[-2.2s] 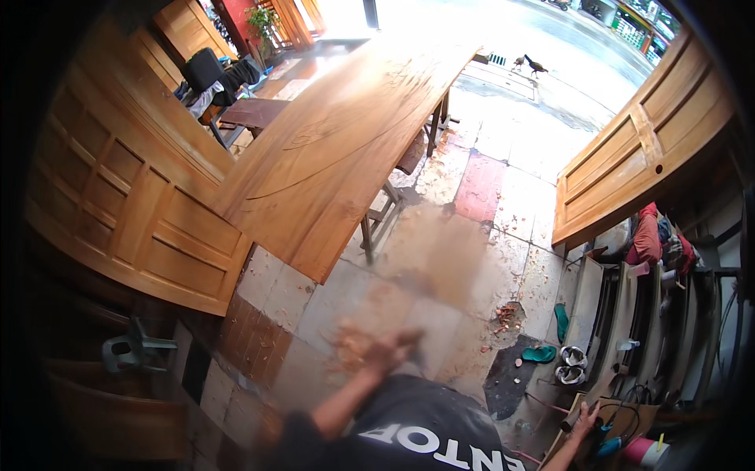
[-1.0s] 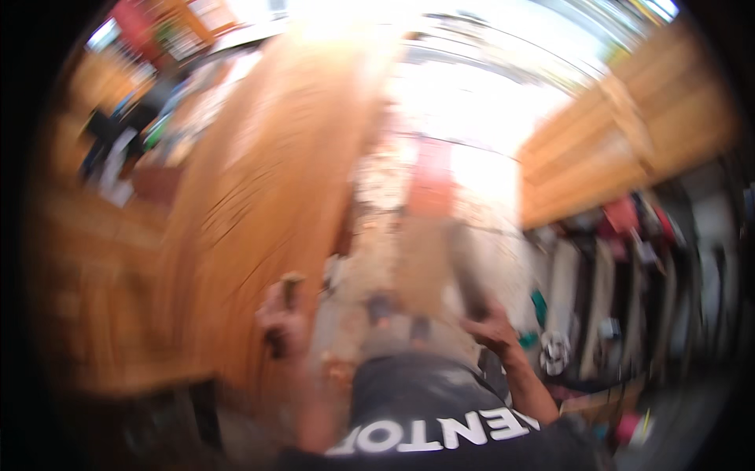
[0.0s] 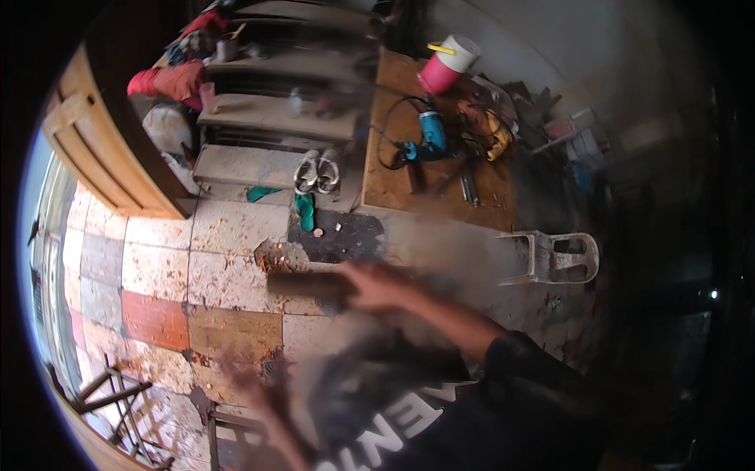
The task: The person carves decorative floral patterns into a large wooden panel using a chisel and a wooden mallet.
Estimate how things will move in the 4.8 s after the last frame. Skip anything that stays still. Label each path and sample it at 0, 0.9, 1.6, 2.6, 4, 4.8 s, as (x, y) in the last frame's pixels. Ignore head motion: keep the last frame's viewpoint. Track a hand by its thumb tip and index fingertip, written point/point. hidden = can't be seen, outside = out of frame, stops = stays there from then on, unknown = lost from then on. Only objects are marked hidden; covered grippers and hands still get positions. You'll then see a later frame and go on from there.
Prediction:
dark wooden block mallet: (311, 285) (306, 341) (339, 354) (263, 455) outside outside
narrow long-shafted carving gouge: (474, 147) (489, 144) (483, 149) (202, 371) hidden hidden
left hand: (276, 360)/(236, 343) (317, 361)/(297, 360) (360, 358)/(338, 363) (272, 452)/(263, 460) outside unknown
right hand: (353, 300)/(339, 270) (489, 177)/(491, 171) (490, 171)/(488, 174) (243, 336)/(241, 333) outside unknown

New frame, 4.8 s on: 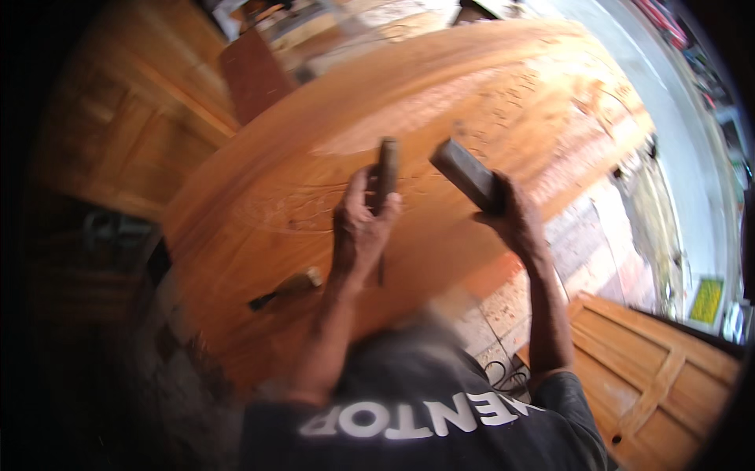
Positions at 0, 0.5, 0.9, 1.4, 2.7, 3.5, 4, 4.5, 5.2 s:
dark wooden block mallet: (470, 177) (488, 206) (500, 221) (508, 225) (409, 129) (424, 107) (401, 134) (419, 157) (438, 191)
narrow long-shafted carving gouge: (385, 200) (343, 198) (326, 166) (321, 153) (317, 149) (311, 149) (311, 153) (298, 218) (293, 172)
left hand: (403, 195)/(391, 171) (391, 212)/(377, 168) (371, 170)/(358, 142) (363, 146)/(346, 121) (355, 137)/(340, 115) (349, 130)/(332, 109) (348, 140)/(334, 118) (342, 217)/(327, 174) (330, 170)/(314, 137)
right hand: (481, 217)/(497, 177) (497, 201)/(518, 173) (491, 211)/(536, 179) (512, 220)/(525, 209) (404, 148)/(417, 123) (406, 126)/(429, 107) (394, 155)/(413, 119) (397, 184)/(426, 158) (410, 229)/(431, 206)

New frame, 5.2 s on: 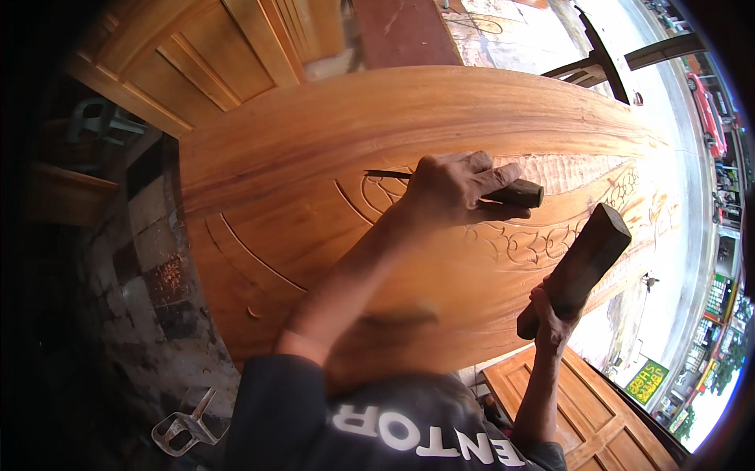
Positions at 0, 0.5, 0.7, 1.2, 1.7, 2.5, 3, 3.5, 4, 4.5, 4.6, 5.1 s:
dark wooden block mallet: (576, 271) (601, 254) (623, 236) (564, 192) (578, 205) (543, 200) (567, 207) (544, 187) (531, 192) (549, 232) (561, 253) (565, 259)
narrow long-shafted carving gouge: (455, 185) (452, 174) (452, 168) (451, 170) (449, 168) (440, 173) (435, 172) (431, 166) (425, 166) (406, 277) (384, 295) (420, 283)
left hand: (508, 211)/(520, 169) (511, 200)/(508, 150) (509, 193)/(504, 142) (508, 190)/(503, 142) (504, 186)/(502, 142) (499, 192)/(496, 151) (495, 187)/(490, 149) (491, 176)/(485, 142) (484, 177)/(474, 138) (478, 288)/(486, 246) (445, 305)/(444, 266) (463, 272)/(477, 246)
right hand: (538, 293)/(559, 277) (563, 277)/(586, 256) (589, 253)/(606, 233) (542, 226)/(562, 205) (534, 218)/(551, 201) (528, 222)/(544, 204) (527, 216)/(545, 202) (521, 214)/(538, 191) (504, 214)/(532, 187) (524, 253)/(550, 235) (535, 264)/(555, 250) (552, 265)/(560, 256)

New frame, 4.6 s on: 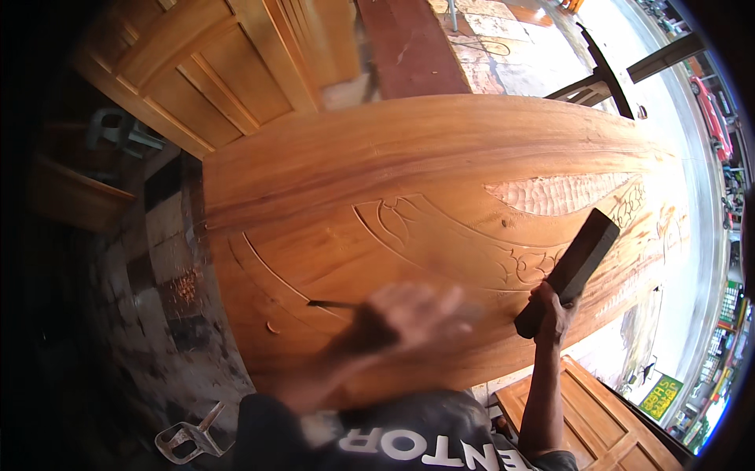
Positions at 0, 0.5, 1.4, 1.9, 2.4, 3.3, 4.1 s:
dark wooden block mallet: (569, 272) (573, 278) (552, 378) (535, 388) (501, 430) (518, 407) (480, 390)
wide flat chisel with wooden handle: (401, 334) (401, 334) (404, 357) (481, 330) (540, 223) (477, 385) (422, 372)
narrow long-shafted carving gouge: (399, 312) (432, 302) (562, 197) stops
left hand: (456, 322)/(455, 285) (473, 292)/(486, 267) (428, 328)/(427, 307) (492, 299)/(512, 283) (556, 218)/(569, 199) (466, 368)/(494, 367) (446, 371)/(463, 368)
right hand: (544, 284)/(563, 270) (560, 284)/(568, 275) (536, 393)/(553, 370) (510, 399)/(525, 390) (479, 435)/(497, 427) (475, 424)/(492, 406) (434, 407)/(453, 396)

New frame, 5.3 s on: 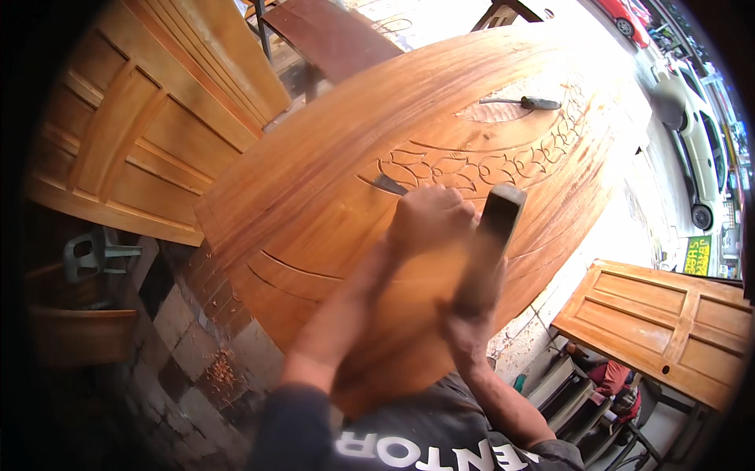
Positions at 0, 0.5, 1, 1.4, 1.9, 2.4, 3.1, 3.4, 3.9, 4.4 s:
dark wooden block mallet: (487, 251) (526, 298) (481, 244) (506, 286) (466, 274) (489, 296) (451, 364) (494, 361) (521, 310) (485, 274)
wide flat chisel with wooden handle: (419, 198) (423, 200) (420, 199) (425, 206) (424, 208) (418, 202) (430, 224) (432, 216) (430, 211) (424, 209)
left hand: (479, 218)/(469, 212) (478, 215)/(470, 207) (473, 215)/(465, 209) (469, 232)/(463, 222) (466, 232)/(464, 226) (468, 224)/(456, 221) (477, 253)/(475, 240) (480, 239)/(472, 230) (475, 228)/(470, 223) (467, 227)/(458, 223)
right hand: (448, 307)/(501, 268) (458, 295)/(520, 284) (438, 273)/(501, 260) (452, 290)/(488, 287) (426, 291)/(485, 287) (421, 289)/(477, 287) (410, 359)/(447, 363) (440, 356)/(473, 355) (464, 305)/(495, 302) (443, 304)/(497, 282)

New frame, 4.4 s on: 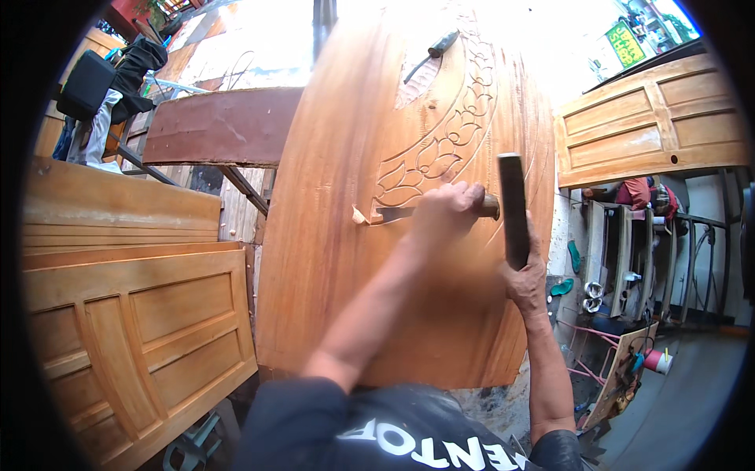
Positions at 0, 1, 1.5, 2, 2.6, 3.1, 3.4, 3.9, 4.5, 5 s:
dark wooden block mallet: (514, 218) (523, 274) (512, 241) (503, 245) (557, 320) (555, 284) (548, 280) (539, 308) (527, 285) (533, 316)
wide flat chisel with wooden handle: (436, 210) (440, 250) (439, 218) (438, 217) (469, 238) (469, 230) (468, 231) (466, 245) (464, 235) (465, 235)
left hand: (479, 197)/(471, 199) (485, 247)/(477, 249) (485, 214)/(472, 211) (483, 218)/(472, 218) (504, 258)/(502, 252) (508, 247)/(497, 240) (509, 248)/(496, 240) (501, 261)/(498, 259) (498, 256)/(492, 248) (496, 258)/(492, 250)
right hand: (503, 263)/(526, 216) (485, 307)/(523, 281) (489, 281)/(529, 243) (476, 283)/(514, 251) (521, 338)/(539, 328) (518, 303)/(548, 287) (513, 302)/(549, 286) (497, 327)/(536, 314) (487, 310)/(521, 292) (488, 316)/(516, 312)

